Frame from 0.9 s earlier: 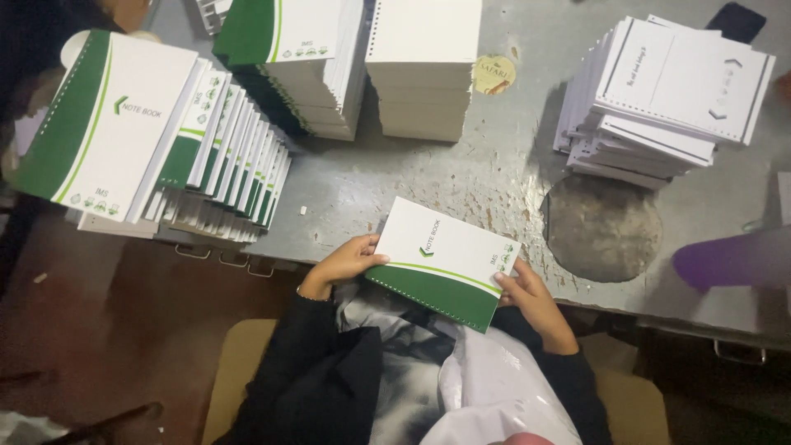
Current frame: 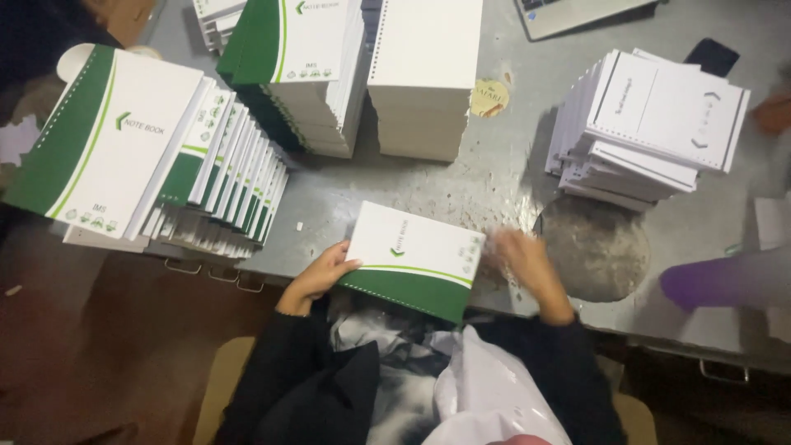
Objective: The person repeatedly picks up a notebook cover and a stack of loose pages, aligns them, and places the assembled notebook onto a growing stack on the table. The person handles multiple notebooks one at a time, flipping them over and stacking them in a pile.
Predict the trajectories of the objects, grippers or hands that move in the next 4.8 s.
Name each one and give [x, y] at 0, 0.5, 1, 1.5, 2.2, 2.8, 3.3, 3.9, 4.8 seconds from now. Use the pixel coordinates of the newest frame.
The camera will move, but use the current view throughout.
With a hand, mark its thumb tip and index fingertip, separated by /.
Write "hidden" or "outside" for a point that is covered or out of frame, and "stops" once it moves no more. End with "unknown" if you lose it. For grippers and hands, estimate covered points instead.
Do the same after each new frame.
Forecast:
green and white notebook: [412, 261] [396, 254] [391, 246] [392, 241] [389, 250] [388, 251] [391, 252] [391, 245] [391, 246]
left hand: [363, 261]/[367, 244] [351, 268]/[348, 258] [349, 258]/[342, 256] [352, 252]/[342, 250] [346, 263]/[333, 259] [346, 265]/[336, 258] [348, 265]/[335, 260] [352, 257]/[340, 253] [350, 261]/[344, 254]
right hand: [502, 235]/[497, 234] [557, 29]/[580, 14] outside [566, 9]/outside [563, 7]/outside [570, 11]/[586, 3] [573, 10]/[585, 4] [572, 13]/[589, 4] [557, 8]/outside

